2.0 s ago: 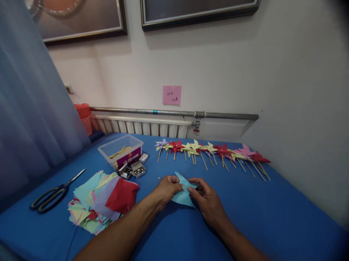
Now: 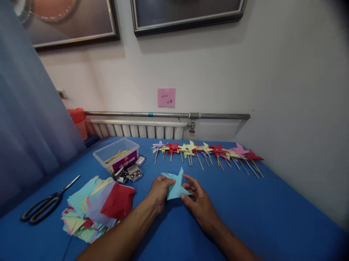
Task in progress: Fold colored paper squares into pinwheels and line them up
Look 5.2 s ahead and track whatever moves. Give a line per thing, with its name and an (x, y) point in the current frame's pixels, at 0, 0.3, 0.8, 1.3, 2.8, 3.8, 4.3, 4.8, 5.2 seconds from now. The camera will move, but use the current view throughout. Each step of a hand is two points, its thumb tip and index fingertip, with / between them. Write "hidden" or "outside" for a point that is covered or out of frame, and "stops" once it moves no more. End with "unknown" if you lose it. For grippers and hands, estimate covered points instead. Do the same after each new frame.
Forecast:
left hand: (178, 180)/(171, 181) (174, 178)/(166, 181) (179, 180)/(172, 183) (182, 185)/(177, 185) (183, 185)/(178, 185) (185, 190)/(182, 187) (185, 186)/(180, 186) (186, 187)/(180, 189) (183, 186)/(178, 188)
right hand: (181, 192)/(182, 176) (178, 197)/(178, 186) (179, 192)/(178, 194) (183, 186)/(187, 191) (182, 187)/(185, 195) (184, 184)/(187, 178) (182, 184)/(183, 181) (181, 184)/(179, 184) (179, 185)/(177, 184)

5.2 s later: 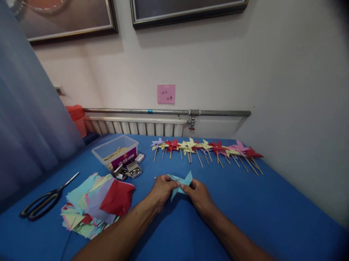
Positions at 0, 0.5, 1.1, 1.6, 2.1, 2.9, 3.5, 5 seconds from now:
left hand: (182, 183)/(178, 184) (183, 184)/(179, 183) (182, 184)/(178, 184) (142, 164)/(142, 166) (134, 172)/(136, 171) (133, 169)/(134, 171) (150, 173)/(152, 175) (157, 181)/(155, 184)

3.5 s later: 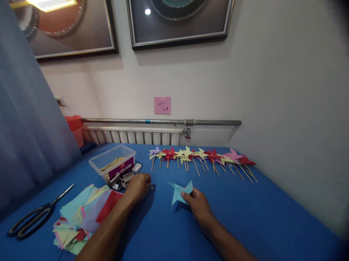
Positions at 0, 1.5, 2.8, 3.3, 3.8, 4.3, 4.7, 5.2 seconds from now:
left hand: (147, 183)/(149, 185) (154, 191)/(152, 195) (178, 194)/(181, 201) (176, 193)/(178, 198) (176, 193)/(178, 198) (176, 193)/(177, 198) stops

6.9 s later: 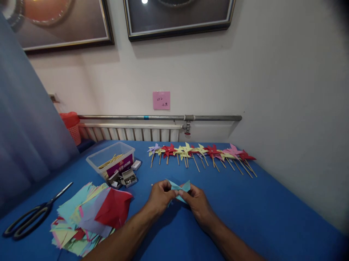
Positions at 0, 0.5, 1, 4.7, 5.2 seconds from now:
left hand: (180, 190)/(173, 192) (179, 190)/(173, 193) (179, 190)/(172, 193) (123, 155)/(120, 157) (130, 151)/(131, 151)

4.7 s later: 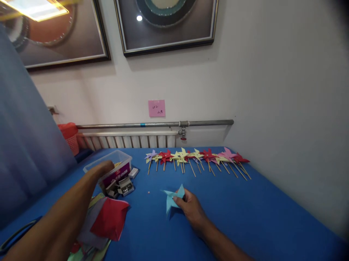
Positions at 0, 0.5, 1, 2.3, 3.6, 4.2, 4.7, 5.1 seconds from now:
light blue paper pinwheel: (173, 199) (174, 196) (176, 194) stops
thin wooden stick: hidden (126, 152) (165, 187) hidden hidden hidden hidden hidden
left hand: (120, 163)/(116, 165) (126, 159)/(126, 159) (163, 188)/(162, 194) (168, 196)/(170, 201) stops
right hand: (172, 195)/(174, 197) (173, 194)/(174, 194) (174, 192)/(177, 191) stops

